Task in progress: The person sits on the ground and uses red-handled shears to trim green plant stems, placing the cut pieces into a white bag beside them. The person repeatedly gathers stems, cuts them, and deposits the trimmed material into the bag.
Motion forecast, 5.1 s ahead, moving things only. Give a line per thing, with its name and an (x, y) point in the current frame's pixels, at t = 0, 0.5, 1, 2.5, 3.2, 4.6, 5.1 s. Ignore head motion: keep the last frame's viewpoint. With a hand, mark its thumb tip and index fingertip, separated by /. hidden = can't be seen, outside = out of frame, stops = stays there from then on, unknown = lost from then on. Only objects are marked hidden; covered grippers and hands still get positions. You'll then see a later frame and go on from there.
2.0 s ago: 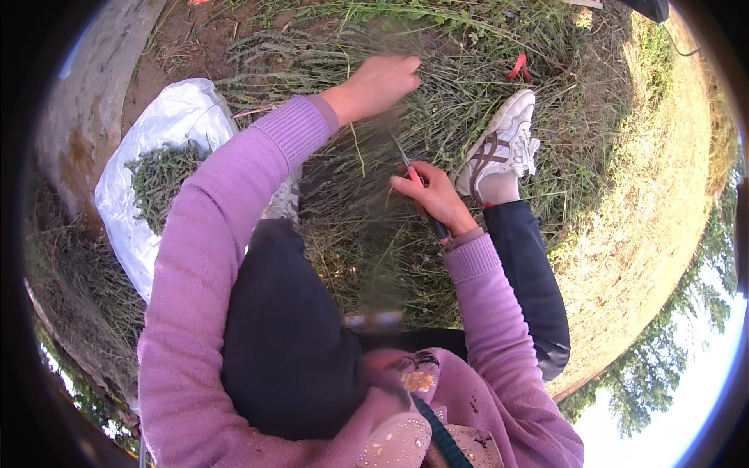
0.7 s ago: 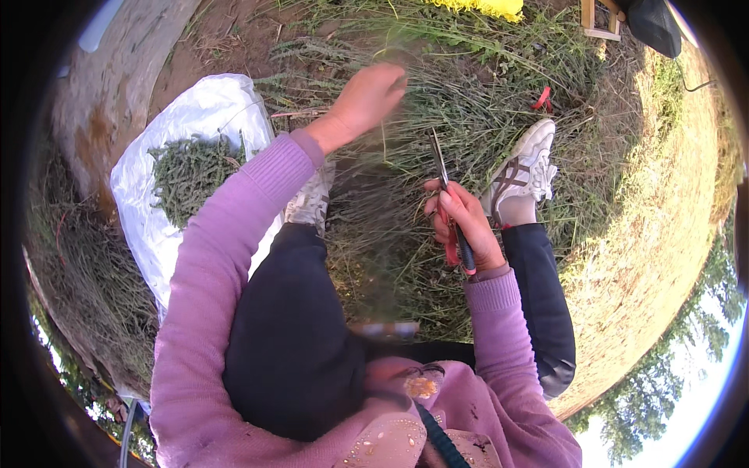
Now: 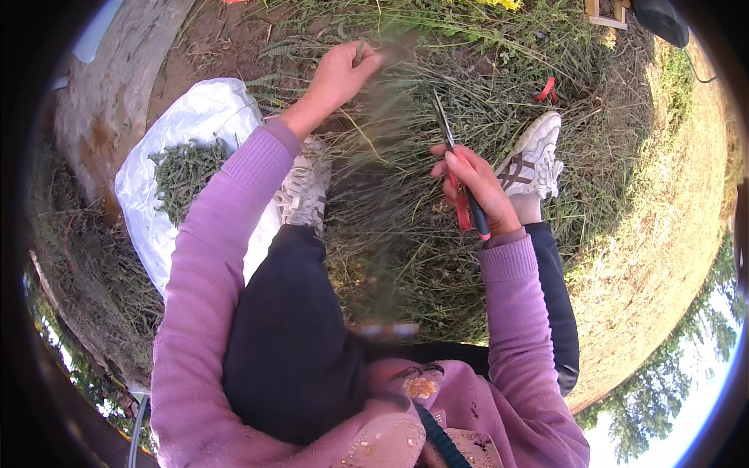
red-handled shears: (458, 171) (451, 168) (434, 163) (456, 188) (448, 154) (407, 168) (402, 183)
left hand: (382, 58)/(372, 66) (399, 101)/(387, 92) (389, 118)/(370, 116) (365, 90)/(377, 77) (380, 124)/(385, 122) (355, 116)/(353, 112) (348, 117)/(347, 118)
right hand: (448, 154)/(433, 152) (438, 154)/(428, 155) (422, 146)/(407, 150) (446, 177)/(431, 169) (437, 131)/(421, 139) (397, 148)/(387, 158) (388, 163)/(379, 170)

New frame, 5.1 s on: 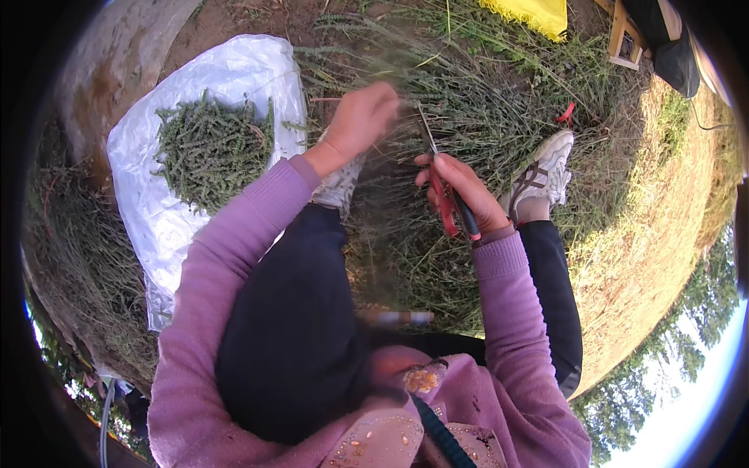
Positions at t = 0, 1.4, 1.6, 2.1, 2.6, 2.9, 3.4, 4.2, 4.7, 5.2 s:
red-handled shears: (442, 175) (485, 176) (477, 174) (476, 169) (429, 148) (389, 122) (391, 109) (377, 101) (400, 119) (406, 122)
left hand: (394, 103)/(391, 104) (434, 89)/(429, 88) (439, 109)/(435, 108) (434, 128)/(431, 123) (257, 86)/(255, 57) (339, 56)/(338, 50) (327, 58)/(328, 53) (287, 49)/(283, 53) (339, 78)/(342, 73) (351, 61)/(352, 57)
right hand: (436, 155)/(418, 160) (485, 159)/(461, 155) (480, 157)/(455, 156) (469, 153)/(454, 156) (431, 123)/(401, 132) (386, 92)/(365, 112) (389, 75)/(366, 92) (367, 70)/(352, 88) (401, 89)/(375, 98) (407, 96)/(381, 104)

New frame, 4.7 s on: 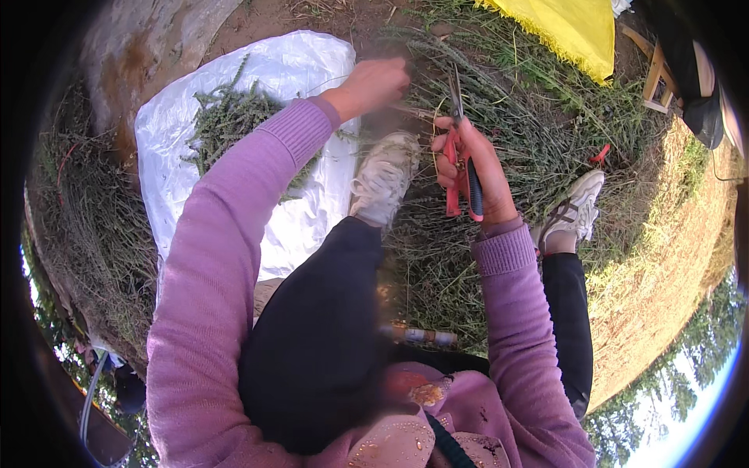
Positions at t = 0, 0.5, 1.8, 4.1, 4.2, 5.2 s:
red-handled shears: (460, 146) (465, 151) (436, 116) (458, 195) (459, 195) (417, 214)
left hand: (396, 92)/(399, 87) (409, 76)/(410, 72) (385, 68)/(387, 47) (251, 127)/(250, 120) (249, 118)/(247, 107) (325, 167)/(324, 161)
right hand: (466, 118)/(437, 121) (472, 125)/(442, 127) (433, 79)/(411, 95) (451, 183)/(435, 180) (452, 184)/(436, 181) (397, 186)/(384, 194)

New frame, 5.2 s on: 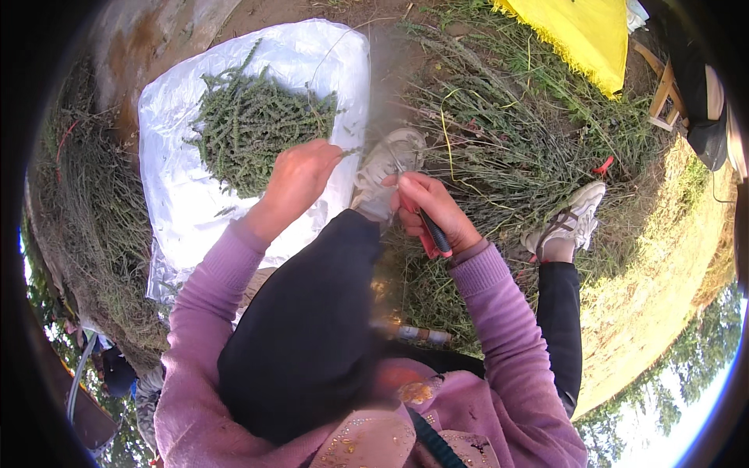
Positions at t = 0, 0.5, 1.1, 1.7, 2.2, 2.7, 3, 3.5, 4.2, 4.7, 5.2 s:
red-handled shears: (419, 211) (521, 198) (489, 159) (465, 124) (487, 137) (480, 123) (488, 108) (463, 135) (461, 123) (498, 149) (527, 168)
left hand: (329, 158)/(329, 151) (451, 60)/(456, 55) (437, 90)/(439, 83) (431, 51)/(431, 60) (386, 18)/(403, 4) (446, 43)/(436, 42) (450, 49)/(442, 45) (411, 45)/(407, 49) (331, 60)/(328, 60) (401, 34)/(398, 23) (300, 77)/(303, 66)
right hand: (402, 181)/(387, 189) (530, 184)/(495, 173) (490, 139)/(466, 141) (469, 100)/(443, 112) (492, 114)/(460, 117) (497, 95)/(458, 105) (497, 75)/(464, 88) (472, 105)/(438, 118) (457, 97)/(432, 103) (503, 128)/(471, 127) (533, 147)/(504, 142)

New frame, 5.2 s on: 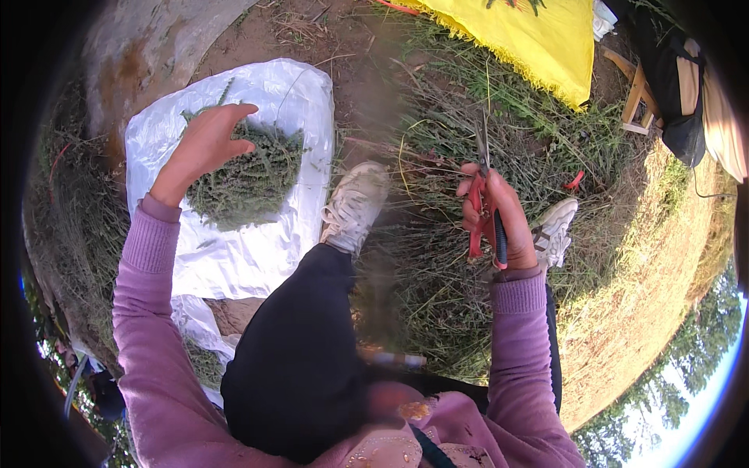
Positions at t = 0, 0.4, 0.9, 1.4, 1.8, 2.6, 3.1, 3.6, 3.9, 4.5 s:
red-handled shears: (486, 193) (486, 205) (492, 200) (501, 189) (530, 142) (499, 243) (519, 235) (501, 231) (528, 231) (468, 248)
bunch of long green plant stems: (486, 143) (486, 143) (486, 143) (506, 164) (484, 159) (473, 182) stops
left hand: (263, 119)/(266, 107) (432, 116)/(429, 112) (442, 138)/(426, 136) (433, 158)/(423, 152) (419, 251)/(419, 250) (432, 257)/(431, 253) (364, 75)/(374, 71) (416, 77)/(407, 87) (431, 133)/(432, 138) (465, 163)/(459, 158)
right hand: (490, 172)/(462, 169) (484, 193)/(466, 187) (488, 181)/(470, 184) (492, 185)/(486, 182) (515, 148)/(530, 139) (488, 255)/(504, 226) (499, 232)/(513, 219) (509, 218)/(491, 199) (537, 221)/(513, 195) (483, 233)/(454, 223)

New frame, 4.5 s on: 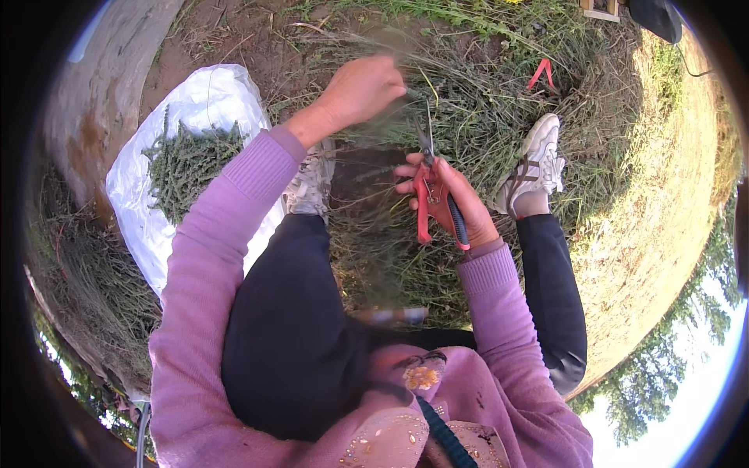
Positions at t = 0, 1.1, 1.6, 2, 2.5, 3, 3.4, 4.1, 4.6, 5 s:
red-handled shears: (432, 179) (455, 207) (427, 222) (445, 231) (447, 237) (477, 215) (469, 200) (466, 202) (477, 215) (464, 222)
left hand: (402, 91)/(395, 89) (373, 169)/(357, 166) (382, 176)/(374, 174) (390, 157)/(384, 157) (405, 160)/(402, 154) (431, 152)/(417, 166) (428, 168)/(416, 183) (416, 135)/(415, 150) (408, 134)/(414, 147) (419, 136)/(425, 151)
right hand: (441, 157)/(410, 157) (457, 191)/(434, 183) (416, 210)/(405, 210) (430, 230)/(429, 232) (436, 240)/(433, 238) (482, 200)/(456, 205) (465, 184)/(445, 192) (458, 188)/(443, 193) (477, 202)/(456, 203) (467, 205)/(442, 211)

